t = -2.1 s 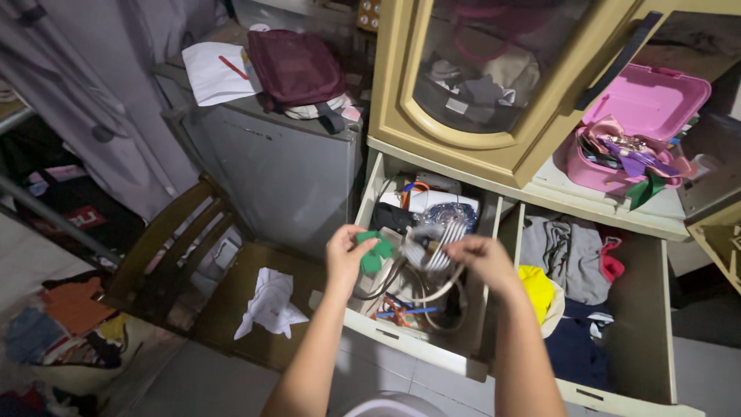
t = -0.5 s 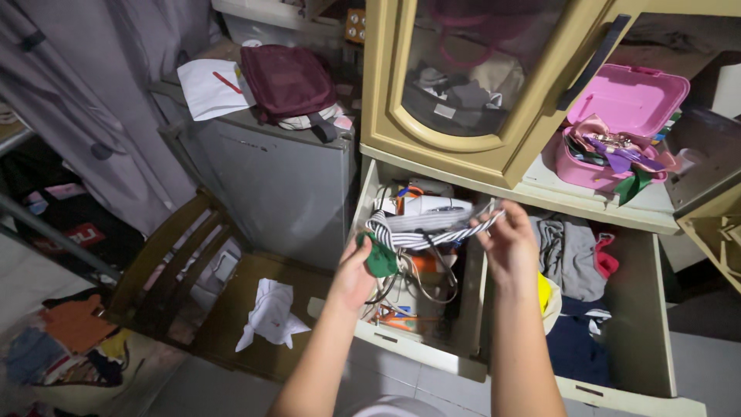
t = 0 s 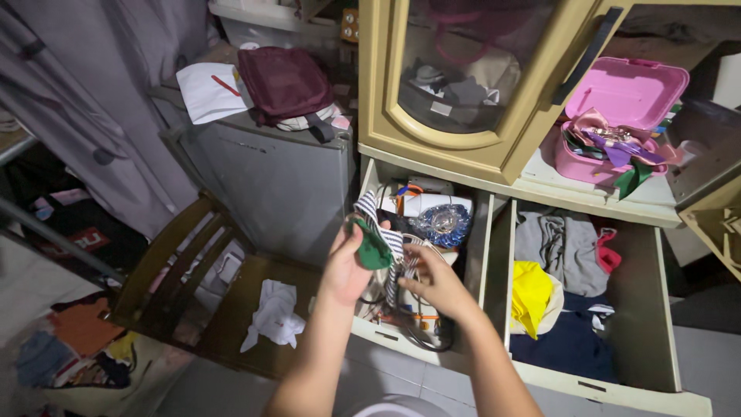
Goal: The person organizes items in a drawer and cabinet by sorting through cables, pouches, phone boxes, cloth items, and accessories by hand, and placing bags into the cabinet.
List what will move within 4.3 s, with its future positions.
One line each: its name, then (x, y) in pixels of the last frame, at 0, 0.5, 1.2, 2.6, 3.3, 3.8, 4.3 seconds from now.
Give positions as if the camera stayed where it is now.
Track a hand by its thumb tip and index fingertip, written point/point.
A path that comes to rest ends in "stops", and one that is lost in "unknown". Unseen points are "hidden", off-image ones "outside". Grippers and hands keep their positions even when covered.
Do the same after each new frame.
green cloth piece: (372, 247) (318, 239) (369, 251) (369, 257) (399, 264) (407, 204) (378, 197)
striped fabric strap: (388, 241) (397, 208) (410, 216) (415, 229) (426, 223) (401, 249) (399, 236)
left hand: (356, 226)/(363, 216) (305, 221)/(310, 214) (371, 239)/(372, 232) (375, 243)/(377, 237) (405, 260)/(403, 251) (410, 196)/(413, 177) (373, 178)/(376, 160)
right hand: (399, 285)/(406, 251) (455, 202)/(453, 191) (431, 204)/(426, 207) (467, 205)/(467, 188) (490, 182)/(467, 163) (402, 255)/(396, 217) (396, 257)/(395, 254)

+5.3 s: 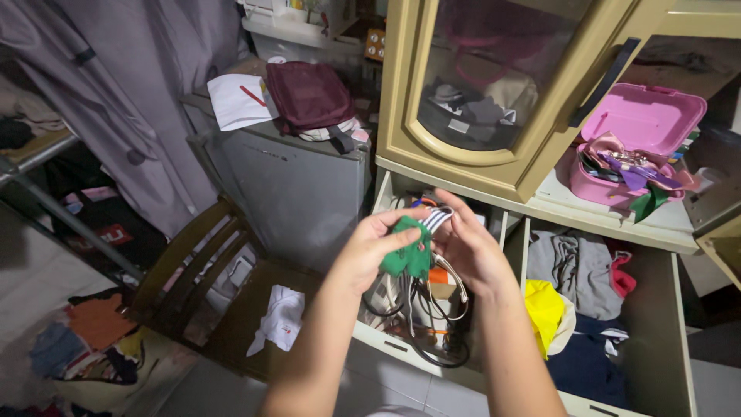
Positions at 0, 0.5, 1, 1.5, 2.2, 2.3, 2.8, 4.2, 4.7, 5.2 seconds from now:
green cloth piece: (408, 248) (386, 250) (376, 233) (403, 231) (416, 227) (418, 226) (435, 226) (425, 243) (433, 252) (435, 240)
striped fabric strap: (433, 222) (428, 222) (421, 212) (420, 237) (412, 269) (414, 267) (419, 271) (416, 257) (419, 274) (413, 279)
left hand: (415, 233)/(426, 214) (389, 232)/(399, 213) (373, 214)/(378, 191) (405, 217)/(410, 195) (412, 209)/(413, 187) (414, 215)/(410, 189) (408, 245)/(416, 235) (421, 254)/(413, 226) (404, 254)/(411, 243) (409, 254)/(413, 239)
right hand: (458, 215)/(438, 193) (502, 221)/(512, 192) (503, 229)/(514, 211) (427, 211)/(422, 206) (411, 233)/(415, 211) (414, 230)/(419, 211) (430, 227)/(429, 209) (428, 245)/(428, 231) (429, 251)/(425, 242) (432, 238)/(429, 230)

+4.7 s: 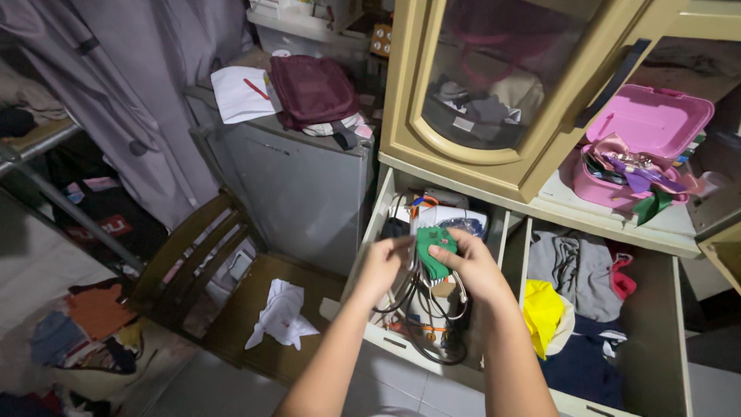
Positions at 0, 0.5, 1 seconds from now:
striped fabric strap: (421, 272) (415, 277) (416, 244)

